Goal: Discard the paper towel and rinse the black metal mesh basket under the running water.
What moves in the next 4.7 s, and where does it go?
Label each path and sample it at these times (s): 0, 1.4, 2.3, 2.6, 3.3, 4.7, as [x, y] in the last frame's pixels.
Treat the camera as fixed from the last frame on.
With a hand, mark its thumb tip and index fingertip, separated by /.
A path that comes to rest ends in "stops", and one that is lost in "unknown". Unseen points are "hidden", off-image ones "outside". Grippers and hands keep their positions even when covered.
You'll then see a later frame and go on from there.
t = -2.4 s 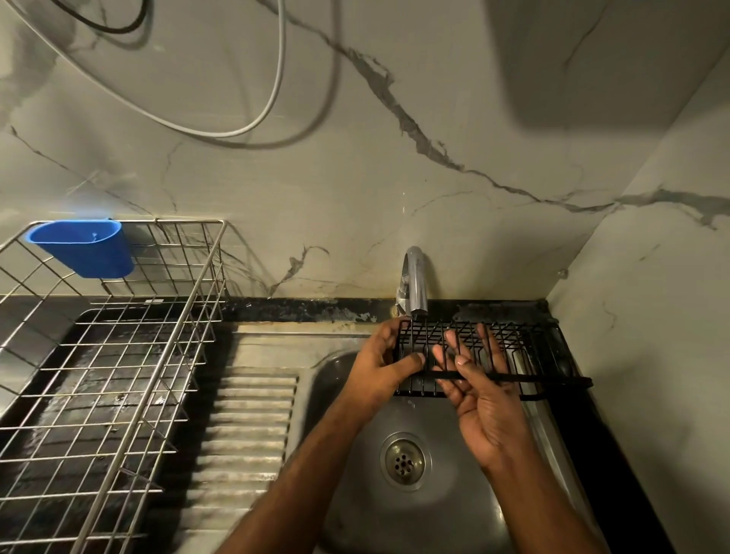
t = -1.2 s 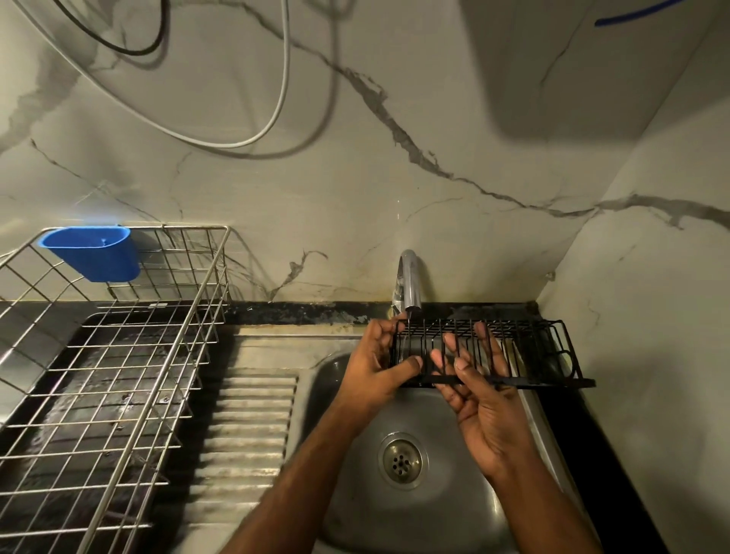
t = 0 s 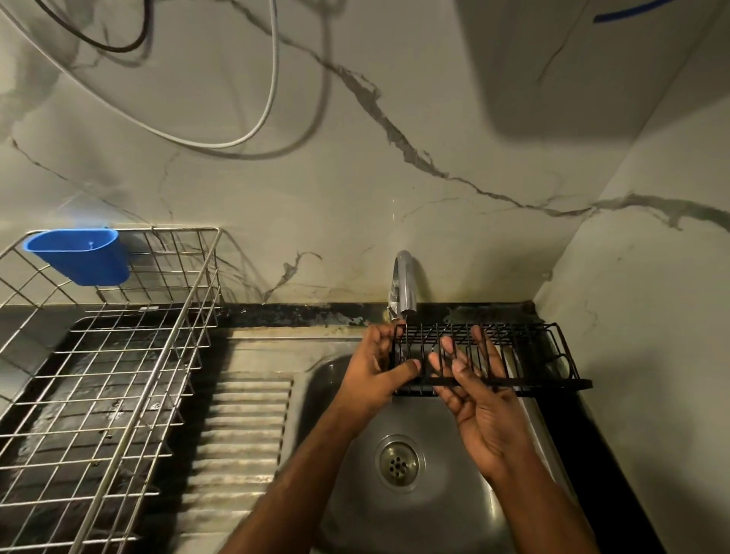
black wire mesh basket: [486, 359] [478, 361] [433, 363] [438, 363] [439, 363] [414, 360]
left hand: [414, 364]/[401, 335] [412, 364]/[404, 334] [375, 360]/[350, 320] [385, 358]/[365, 320] [385, 353]/[367, 322] [368, 339]/[346, 310]
right hand: [452, 368]/[470, 328] [448, 363]/[463, 326] [412, 355]/[422, 324] [422, 351]/[431, 326] [425, 348]/[431, 325] [416, 348]/[402, 348]

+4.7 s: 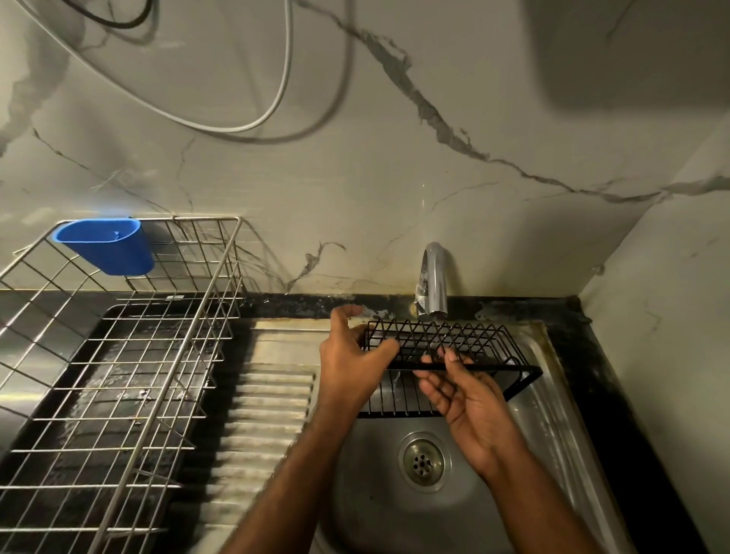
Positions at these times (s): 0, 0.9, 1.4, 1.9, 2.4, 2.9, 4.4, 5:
black wire mesh basket: [443, 368] [430, 360] [442, 370] [439, 372] [427, 367] [421, 365] [397, 364] [397, 360]
left hand: [392, 342]/[369, 310] [387, 334]/[355, 307] [393, 337]/[359, 307] [391, 336]/[354, 305] [380, 331]/[349, 303] [378, 327]/[344, 298] [368, 333]/[326, 296] [370, 327]/[330, 288]
right hand: [445, 355]/[430, 352] [482, 354]/[468, 352] [498, 359]/[483, 360] [494, 358]/[480, 360] [486, 355]/[472, 355] [480, 353]/[465, 352] [468, 365]/[454, 367] [467, 363]/[457, 368]

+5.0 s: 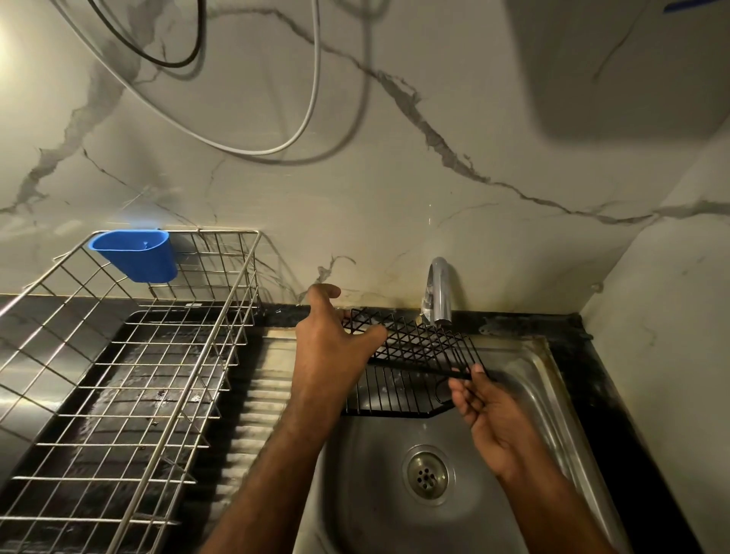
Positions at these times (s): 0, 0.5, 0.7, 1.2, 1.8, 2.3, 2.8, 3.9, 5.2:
black wire mesh basket: [404, 363] [402, 361] [400, 359] [398, 357] [405, 364] [408, 362] [403, 371] [396, 396] [386, 399]
left hand: [379, 330]/[344, 293] [382, 323]/[347, 285] [378, 320]/[343, 281] [379, 318]/[341, 277] [386, 318]/[348, 281] [393, 312]/[370, 287] [388, 314]/[377, 298] [338, 363]/[344, 373] [357, 347]/[343, 369]
right hand: [470, 369]/[460, 374] [465, 369]/[457, 372] [462, 367]/[456, 370] [461, 363]/[456, 367] [471, 370]/[465, 373] [469, 368]/[464, 371] [476, 365]/[468, 373] [458, 364]/[449, 368] [445, 366]/[436, 370]

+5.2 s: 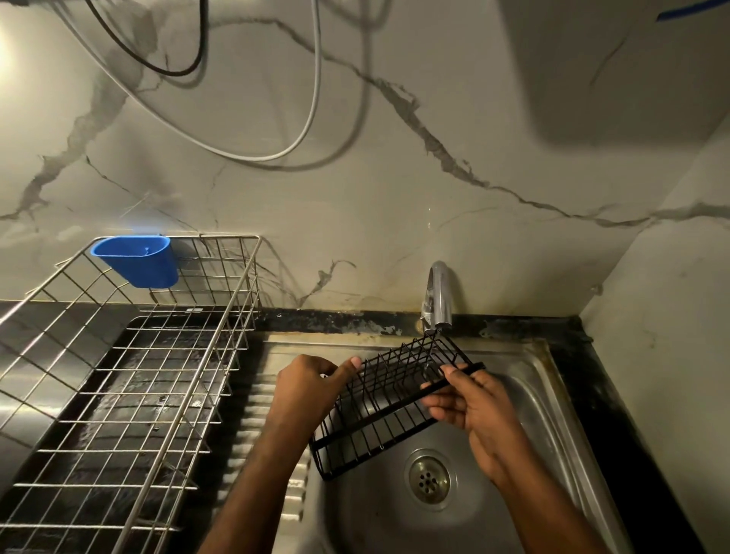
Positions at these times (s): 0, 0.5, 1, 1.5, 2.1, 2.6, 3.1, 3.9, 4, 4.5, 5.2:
black wire mesh basket: [388, 403] [393, 405] [397, 402] [409, 397] [399, 387] [387, 398] [432, 442] [423, 417] [423, 416] [420, 430] [446, 411]
left hand: [358, 351]/[345, 373] [365, 353]/[343, 389] [370, 349]/[350, 387] [384, 344]/[364, 378] [375, 340]/[360, 370] [359, 362]/[336, 395] [377, 372]/[374, 387] [398, 381]/[407, 383] [400, 380]/[410, 383] [409, 384]/[410, 400] [389, 397]/[379, 402]
right hand: [446, 369]/[437, 374] [453, 371]/[444, 374] [457, 367]/[449, 372] [469, 363]/[458, 371] [457, 361]/[449, 365] [447, 371]/[436, 373] [497, 377]/[486, 380] [465, 356]/[470, 333] [448, 368]/[446, 345] [443, 392]/[450, 367] [503, 395]/[499, 375]

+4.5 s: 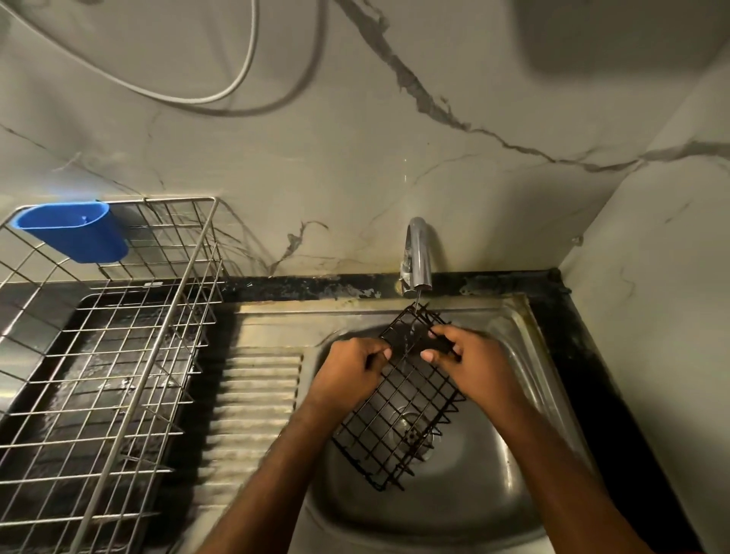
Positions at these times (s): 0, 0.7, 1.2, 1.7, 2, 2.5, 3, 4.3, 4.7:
black wire mesh basket: [401, 394] [427, 373] [455, 374] [474, 382] [483, 383] [477, 380] [480, 377] [458, 372] [447, 371]
left hand: [388, 350]/[390, 365] [369, 363]/[359, 368] [399, 344]/[389, 344] [417, 347]/[415, 364] [426, 347]/[424, 355] [418, 346]/[419, 347] [421, 355]/[422, 357] [403, 353]/[403, 353] [392, 353]/[392, 361]
right hand: [424, 355]/[431, 329] [484, 353]/[480, 334] [508, 365]/[507, 347] [532, 364]/[528, 355] [541, 367]/[536, 356] [535, 366]/[531, 354] [541, 371]/[537, 356] [519, 371]/[516, 353] [510, 368]/[506, 351]

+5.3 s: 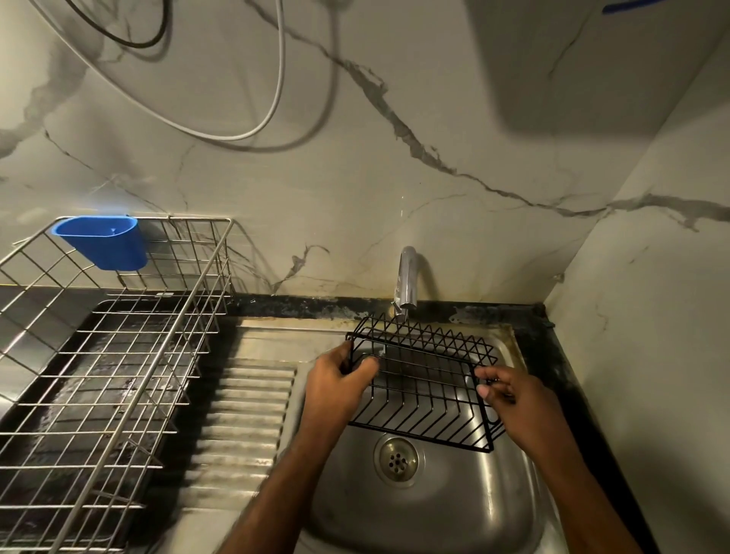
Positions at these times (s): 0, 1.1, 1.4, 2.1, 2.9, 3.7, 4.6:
black wire mesh basket: [421, 384] [405, 380] [400, 379] [392, 378] [383, 375] [374, 371] [367, 369]
left hand: [375, 358]/[369, 370] [358, 358]/[352, 364] [351, 359]/[346, 364] [347, 355]/[341, 365] [338, 345]/[317, 321] [332, 337]/[310, 314] [329, 335]/[309, 313]
right hand: [480, 388]/[476, 371] [461, 387]/[459, 369] [458, 388]/[454, 369] [452, 387]/[450, 370] [446, 383]/[443, 367] [435, 387]/[433, 369] [429, 386]/[427, 368]

